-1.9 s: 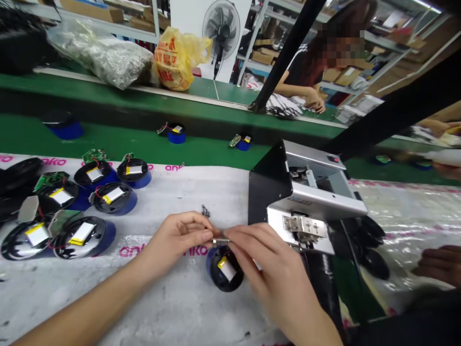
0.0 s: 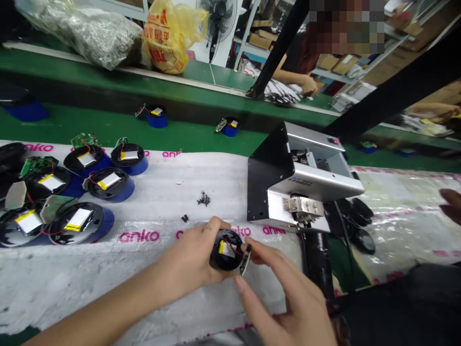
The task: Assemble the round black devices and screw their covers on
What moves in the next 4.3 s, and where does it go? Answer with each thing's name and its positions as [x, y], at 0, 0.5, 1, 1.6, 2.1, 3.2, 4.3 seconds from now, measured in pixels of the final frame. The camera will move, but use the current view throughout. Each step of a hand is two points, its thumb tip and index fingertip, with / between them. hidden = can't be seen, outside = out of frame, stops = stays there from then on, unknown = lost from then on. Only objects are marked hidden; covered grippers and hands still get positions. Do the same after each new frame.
round green circuit board: [246, 259] [242, 269] [225, 251] [227, 250] [225, 250] [229, 253] [228, 253]
left hand: [230, 272]/[235, 234] [235, 242]/[231, 235] [223, 231]/[231, 232] [228, 237]/[234, 231] [229, 241]/[236, 233] [245, 247]/[222, 230] [234, 251]/[229, 241]
right hand: [242, 274]/[244, 241] [241, 282]/[241, 246] [227, 266]/[224, 244] [232, 263]/[225, 243] [230, 265]/[226, 244] [335, 224]/[341, 222] [248, 291]/[237, 275]

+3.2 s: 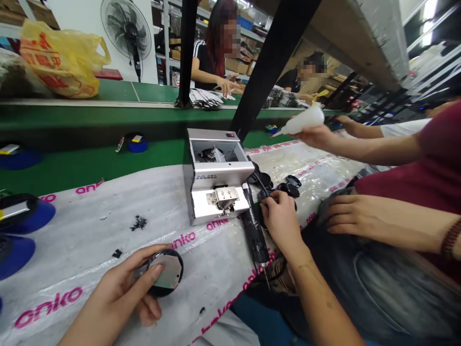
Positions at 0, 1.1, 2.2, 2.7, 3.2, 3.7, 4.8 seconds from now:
round black and blue device housing: [161, 272] [153, 278] [158, 277] [155, 279] [157, 278] [158, 277] [146, 282]
round black cover: hidden [194, 293] [193, 274] [189, 275] [199, 268] [198, 274] [157, 286]
left hand: [170, 260]/[165, 249] [163, 269]/[164, 259] [164, 270]/[165, 259] [163, 270]/[165, 259] [163, 269]/[166, 257] [163, 269]/[166, 257] [153, 268]/[161, 260]
right hand: [258, 199]/[262, 196] [183, 302]/[165, 294] [193, 296]/[185, 272] [191, 294]/[186, 262] [214, 268]/[199, 237] [199, 306]/[206, 291] [172, 303]/[148, 267]

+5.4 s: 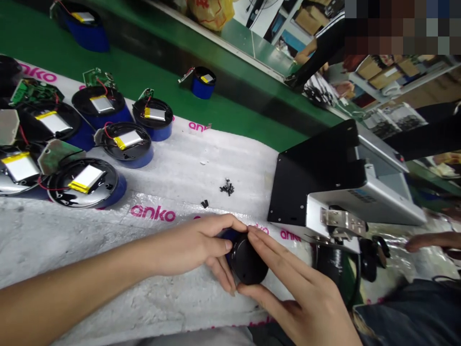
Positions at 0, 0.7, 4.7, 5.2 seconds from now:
round black and blue device housing: [241, 255] [241, 254] [254, 252] [254, 251]
round black cover: [249, 260] [248, 257] [260, 257] [260, 255]
left hand: [244, 246]/[256, 240] [230, 245]/[257, 234] [273, 257]/[268, 238] [270, 256]/[270, 233]

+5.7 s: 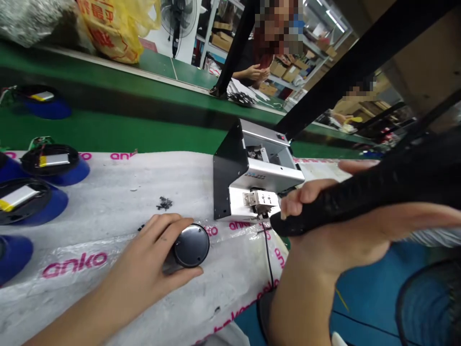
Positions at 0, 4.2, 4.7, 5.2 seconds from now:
round black and blue device housing: hidden hidden [178, 253] [195, 264]
black electric screwdriver: [364, 190] hidden [286, 211] [281, 226]

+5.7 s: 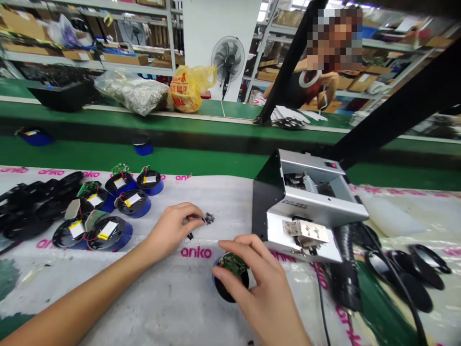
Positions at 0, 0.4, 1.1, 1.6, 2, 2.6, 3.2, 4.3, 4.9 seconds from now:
round black and blue device housing: [230, 278] [217, 264] [217, 264] [217, 264] [217, 264] [217, 264] [217, 264] [217, 264] [224, 258]
round green circuit board: [233, 264] [235, 265] [233, 275] [232, 280] [233, 281] [230, 264] [228, 270] [227, 260] [245, 269]
left hand: [204, 220]/[206, 220] [209, 244]/[210, 243] [227, 249]/[224, 250] [231, 250]/[228, 250] [231, 252]/[228, 253] [221, 242]/[216, 245] [215, 246]/[216, 243] [217, 251]/[224, 238] [230, 280]/[235, 244]
right hand: [221, 263]/[218, 246] [227, 249]/[224, 249] [234, 271]/[237, 266] [239, 269]/[233, 251] [241, 273]/[225, 273] [231, 273]/[237, 244] [235, 284]/[240, 296] [231, 272]/[218, 243] [243, 278]/[243, 250]

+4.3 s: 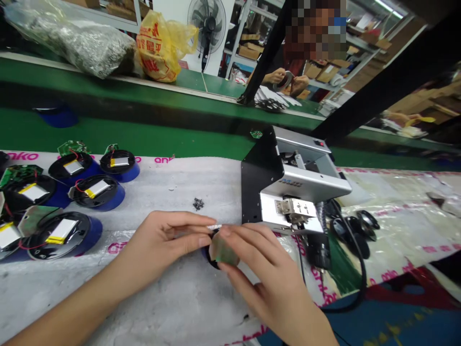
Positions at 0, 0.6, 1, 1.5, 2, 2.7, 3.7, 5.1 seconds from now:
round black and blue device housing: [218, 251] [219, 245] [219, 246] [209, 254] [207, 254] [211, 254] [216, 250] [220, 252]
round green circuit board: [225, 249] [242, 253] [240, 262] [224, 253] [215, 251] [212, 251] [218, 250] [222, 255]
left hand: [213, 241]/[220, 226] [225, 266]/[227, 229] [225, 236]/[225, 228] [224, 245]/[222, 238] [218, 240]/[224, 231] [216, 237]/[222, 231] [218, 239]/[222, 231] [234, 247]/[219, 235]
right hand: [228, 260]/[215, 233] [239, 263]/[239, 235] [237, 279]/[239, 244] [227, 269]/[222, 246] [221, 270]/[211, 249] [218, 270]/[209, 247] [219, 257]/[216, 251] [321, 291]/[340, 289]

